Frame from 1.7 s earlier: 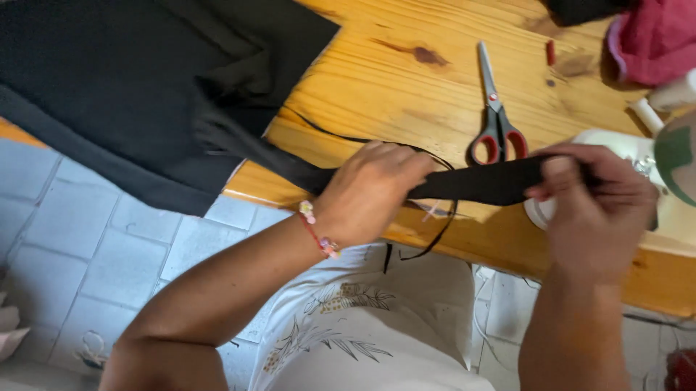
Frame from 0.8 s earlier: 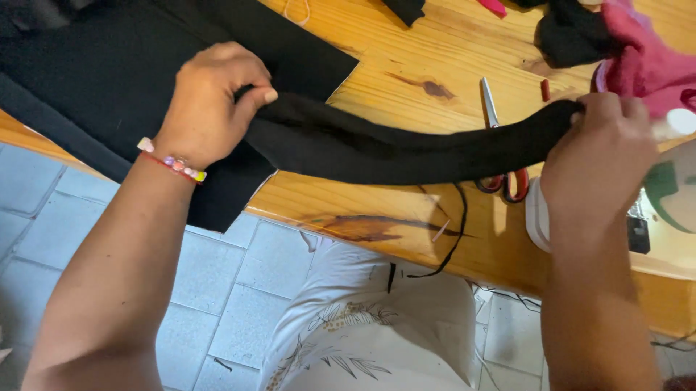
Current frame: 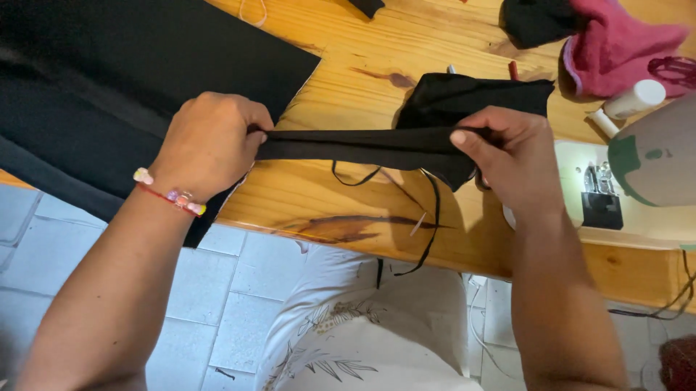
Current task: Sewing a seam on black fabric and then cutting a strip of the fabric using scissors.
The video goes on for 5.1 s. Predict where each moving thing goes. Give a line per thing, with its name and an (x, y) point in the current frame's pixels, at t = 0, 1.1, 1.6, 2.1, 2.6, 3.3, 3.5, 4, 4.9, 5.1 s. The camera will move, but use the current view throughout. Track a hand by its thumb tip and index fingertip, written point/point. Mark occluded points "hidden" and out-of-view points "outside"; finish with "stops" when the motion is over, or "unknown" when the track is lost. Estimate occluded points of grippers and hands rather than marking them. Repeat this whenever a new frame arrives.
long black fabric strip: (343, 144) (337, 145) (329, 179) (314, 184) (309, 182) (336, 186) (349, 185) (363, 178) (330, 158) (336, 174)
scissors with black and red handles: (461, 119) (461, 119) (461, 119) (461, 119) (461, 119) (461, 119) (461, 119) (499, 140) (509, 242) (510, 253)
left hand: (256, 130)/(269, 132) (111, 117)/(112, 113) unknown
right hand: (456, 134)/(456, 135) (469, 137)/(464, 144) (464, 186)/(456, 186) (456, 217)/(433, 199) (341, 182)/(331, 168) (356, 170)/(350, 171) (365, 174)/(367, 173) (498, 184)/(487, 150) (509, 292)/(548, 286) (528, 301)/(543, 289)

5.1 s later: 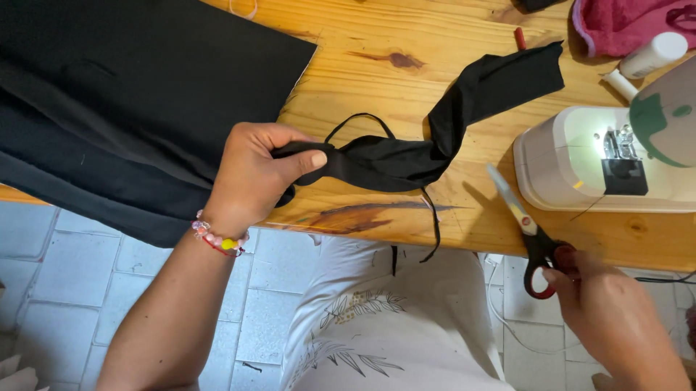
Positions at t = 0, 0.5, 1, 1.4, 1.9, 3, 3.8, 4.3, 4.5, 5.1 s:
long black fabric strip: (346, 164) (345, 170) (338, 187) (345, 186) (351, 192) (355, 212) (363, 206) (368, 212) (365, 212) (367, 207)
scissors with black and red handles: (530, 229) (522, 243) (435, 209) (433, 206) (422, 199) (436, 198) (456, 199) (439, 205) (433, 206) (424, 204)
left hand: (326, 157)/(323, 150) (329, 166)/(332, 159) (335, 178)/(335, 169) (339, 181)/(338, 170) (344, 186)/(344, 176) (318, 199)/(316, 201) (323, 186)/(333, 181) (355, 205)/(356, 195) (346, 194)/(353, 189) (352, 201)/(351, 202)
right hand: (551, 276)/(566, 263) (517, 276)/(509, 247) (454, 261)/(502, 232) (452, 258)/(495, 230) (442, 244)/(490, 218) (448, 233)/(498, 212) (468, 238)/(505, 225) (448, 242)/(484, 225) (444, 239)/(487, 222) (435, 240)/(480, 220)

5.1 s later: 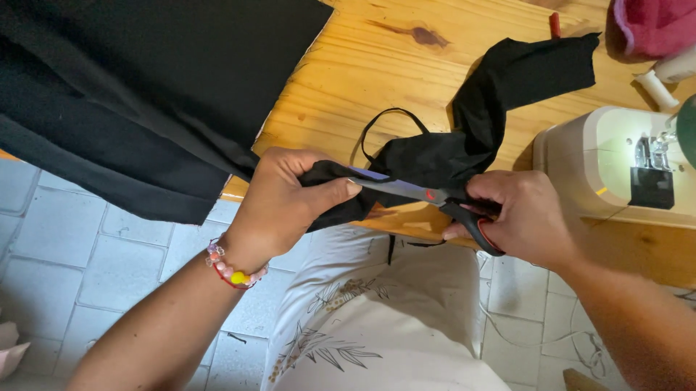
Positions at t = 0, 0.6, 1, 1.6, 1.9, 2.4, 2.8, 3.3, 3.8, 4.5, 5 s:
long black fabric strip: (375, 195) (375, 199) (376, 194) (377, 192) (369, 188) (362, 173) (369, 160) (361, 167) (363, 169) (372, 164) (364, 171)
scissors with black and red handles: (433, 197) (426, 193) (431, 191) (426, 185) (450, 183) (449, 173) (442, 162) (418, 158) (402, 156) (406, 156) (412, 155)
left hand: (359, 187)/(357, 188) (362, 188)/(365, 178) (363, 183)/(370, 175) (369, 181)/(371, 177) (339, 164)/(337, 166) (337, 133)/(337, 135) (346, 135)/(352, 128) (341, 133)/(340, 126) (342, 152)/(346, 142) (352, 141)/(355, 134) (339, 140)/(343, 132)
right hand: (441, 235)/(491, 219) (436, 235)/(491, 209) (437, 231)/(493, 210) (437, 224)/(485, 205) (456, 226)/(503, 209) (452, 217)/(494, 201) (446, 206)/(500, 188) (434, 201)/(460, 192) (415, 210)/(466, 184) (418, 197)/(469, 173) (424, 196)/(476, 175)

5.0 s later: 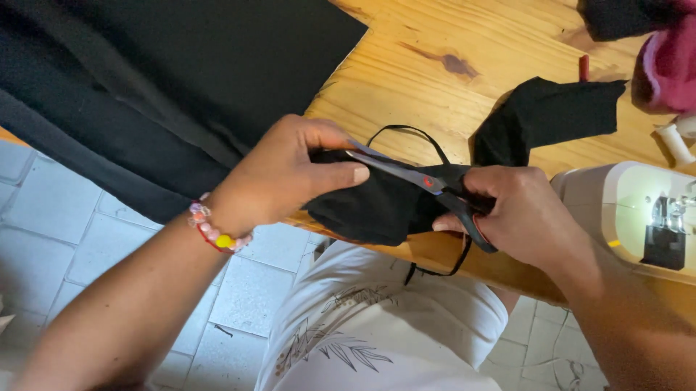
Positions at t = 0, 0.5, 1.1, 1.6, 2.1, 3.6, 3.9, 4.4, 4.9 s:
long black fabric strip: (386, 203) (377, 210) (388, 219) (381, 218) (377, 220) (382, 216) (381, 218) (386, 219) (387, 222)
scissors with black and red handles: (431, 185) (459, 193) (452, 203) (443, 203) (437, 200) (441, 198) (440, 199) (433, 193) (442, 197)
left hand: (365, 170)/(370, 162) (303, 182)/(314, 169) (324, 153)/(321, 169) (338, 177)/(350, 168) (363, 186)/(362, 167) (352, 178)/(362, 168) (355, 181)/(359, 174) (361, 184)/(363, 178) (358, 184)/(361, 182)
right hand: (438, 227)/(494, 214) (458, 240)/(522, 228) (455, 248)/(519, 237) (447, 248)/(509, 237) (442, 245)/(503, 235) (446, 241)/(497, 231) (446, 241)/(498, 231) (439, 241)/(486, 227) (448, 240)/(502, 229)

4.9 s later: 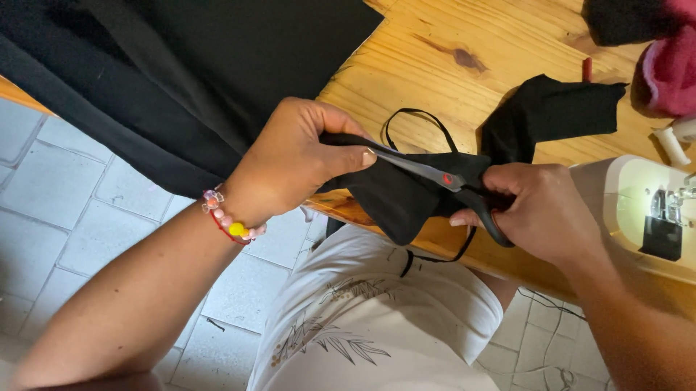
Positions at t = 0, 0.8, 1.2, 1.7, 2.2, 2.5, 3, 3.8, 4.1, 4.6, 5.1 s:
left hand: (374, 157)/(376, 156) (377, 161)/(375, 162) (347, 174)/(349, 171) (323, 176)/(334, 177) (330, 169)/(335, 176) (325, 177)/(328, 179) (339, 141)/(331, 147) (360, 149)/(364, 149) (380, 159)/(380, 157) (385, 165)/(391, 157) (385, 165)/(382, 170)
right hand: (454, 224)/(508, 213) (452, 223)/(508, 215) (461, 224)/(525, 212) (463, 227)/(527, 216) (463, 230)/(525, 219) (462, 228)/(519, 221) (462, 229)/(522, 220) (459, 232)/(515, 224) (457, 231)/(510, 223) (454, 235)/(505, 221) (451, 231)/(502, 220)

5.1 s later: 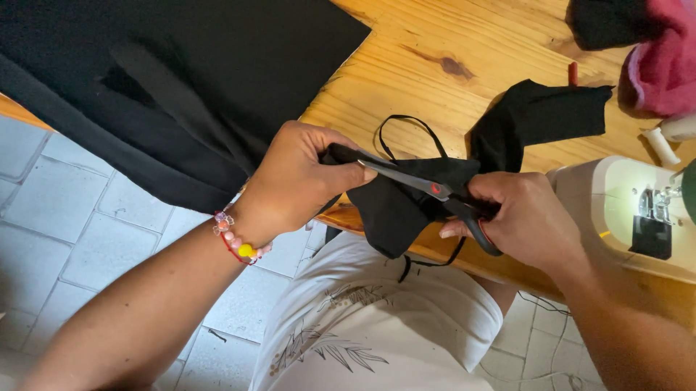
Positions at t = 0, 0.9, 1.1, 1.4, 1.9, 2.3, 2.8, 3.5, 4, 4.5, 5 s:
long black fabric strip: (391, 204) (392, 202) (392, 204) (395, 207) (395, 207) (394, 207) (396, 207) (396, 197) (398, 198) (401, 196) (399, 187)
scissors with black and red handles: (438, 190) (436, 192) (441, 192) (433, 186) (437, 186) (439, 188) (439, 188) (455, 189) (459, 189) (467, 185) (467, 189)
left hand: (372, 170)/(368, 176) (374, 172)/(376, 174) (373, 168)/(377, 169) (371, 177)/(377, 176) (376, 171)/(356, 189) (369, 174)/(356, 183) (370, 171)/(368, 165) (325, 171)/(335, 176) (342, 191)/(340, 184) (325, 200)/(335, 206) (322, 116)/(324, 125)
right hand: (442, 234)/(491, 222) (439, 238)/(495, 222) (443, 234)/(500, 220) (435, 231)/(483, 213) (440, 229)/(494, 213) (442, 231)/(490, 215) (444, 230)/(495, 217) (454, 232)/(518, 216) (458, 232)/(514, 221) (463, 231)/(497, 214) (466, 236)/(515, 222)

